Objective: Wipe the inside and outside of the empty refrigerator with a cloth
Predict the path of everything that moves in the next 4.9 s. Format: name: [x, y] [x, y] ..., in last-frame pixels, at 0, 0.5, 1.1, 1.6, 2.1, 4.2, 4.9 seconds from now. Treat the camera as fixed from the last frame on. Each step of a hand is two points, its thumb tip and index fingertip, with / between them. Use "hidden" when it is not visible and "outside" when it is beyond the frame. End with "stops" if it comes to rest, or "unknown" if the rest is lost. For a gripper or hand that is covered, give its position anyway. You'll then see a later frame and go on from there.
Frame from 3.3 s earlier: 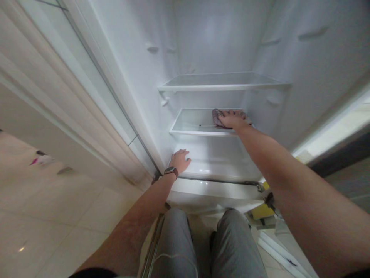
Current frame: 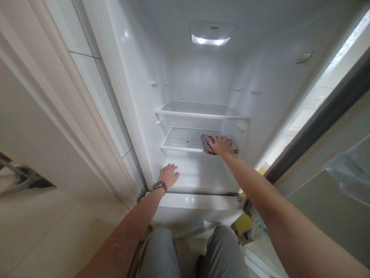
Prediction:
patterned brown cloth: [218, 144] [218, 144] [193, 142] [186, 139] [184, 138] [178, 134] [178, 140]
left hand: [177, 173]/[178, 167] [177, 173]/[178, 167] [177, 173]/[178, 168] [177, 174]/[178, 169] [177, 173]/[178, 168] [188, 133]/[184, 129] [187, 140]/[184, 134]
right hand: [209, 141]/[211, 139] [208, 140]/[210, 137] [184, 139]/[188, 136] [175, 135]/[176, 134] [190, 177]/[187, 174] [195, 172]/[196, 168] [196, 173]/[196, 169]

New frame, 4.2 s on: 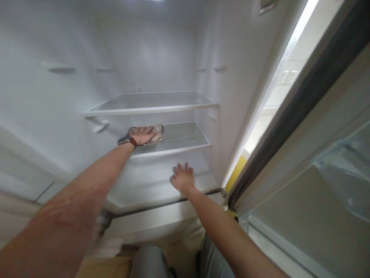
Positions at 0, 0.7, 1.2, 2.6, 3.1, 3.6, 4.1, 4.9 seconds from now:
patterned brown cloth: [145, 135] [143, 143] [148, 145] [156, 132] [157, 141] [157, 143] [160, 138] [162, 130]
left hand: [156, 132]/[152, 128] [155, 142]/[151, 134] [160, 143]/[155, 136] [167, 130]/[162, 125] [169, 140]/[164, 133] [171, 141]/[165, 134] [172, 136]/[166, 130] [173, 127]/[168, 122]

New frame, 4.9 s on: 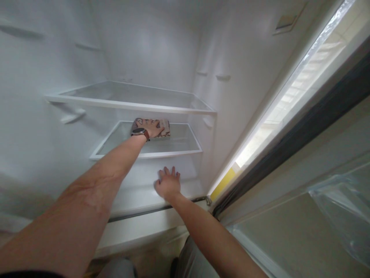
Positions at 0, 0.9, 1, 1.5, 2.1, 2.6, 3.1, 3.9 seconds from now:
patterned brown cloth: [151, 128] [158, 143] [159, 142] [161, 140] [168, 130] [170, 132] [172, 141] [175, 137]
left hand: [164, 127]/[159, 121] [172, 143]/[165, 133] [173, 143]/[166, 134] [175, 140]/[168, 131] [181, 129]/[175, 124] [182, 132]/[176, 125] [185, 142]/[179, 132] [188, 137]/[180, 130]

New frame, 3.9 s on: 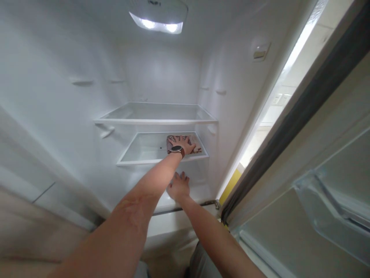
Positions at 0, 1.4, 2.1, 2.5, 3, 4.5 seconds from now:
patterned brown cloth: [184, 144] [188, 147] [191, 147] [189, 141] [187, 136] [142, 149]
left hand: [195, 144]/[188, 137] [197, 147]/[191, 139] [205, 147]/[192, 139] [202, 141]/[192, 134] [199, 136]/[190, 130] [156, 148]/[149, 140]

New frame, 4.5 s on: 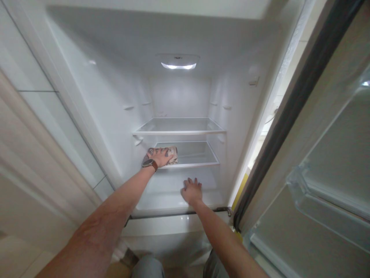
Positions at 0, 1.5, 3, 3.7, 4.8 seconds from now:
patterned brown cloth: [161, 156] [204, 155] [162, 152] [203, 152] [163, 150]
left hand: [172, 155]/[167, 149] [215, 156]/[207, 149] [174, 151]/[169, 146] [215, 152]/[207, 146] [174, 149]/[169, 144]

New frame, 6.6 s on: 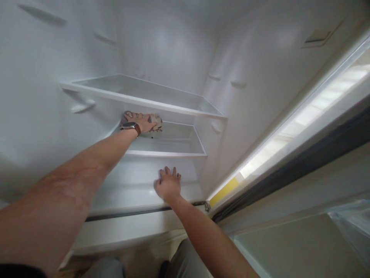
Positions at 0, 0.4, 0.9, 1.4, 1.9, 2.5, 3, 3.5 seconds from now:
patterned brown cloth: [142, 122] [143, 125] [148, 125] [186, 131] [169, 126] [137, 128] [137, 140] [142, 139]
left hand: [157, 123]/[149, 116] [157, 125]/[149, 118] [163, 125]/[152, 118] [199, 132]/[191, 126] [180, 127]/[176, 120] [152, 130]/[144, 121] [156, 145]/[146, 131] [157, 144]/[147, 130]
right hand: [159, 181]/[160, 172] [159, 181]/[160, 172] [158, 180]/[160, 172] [158, 180]/[159, 171] [159, 180]/[160, 172] [159, 180]/[160, 173] [159, 181]/[160, 174] [154, 167]/[153, 166]

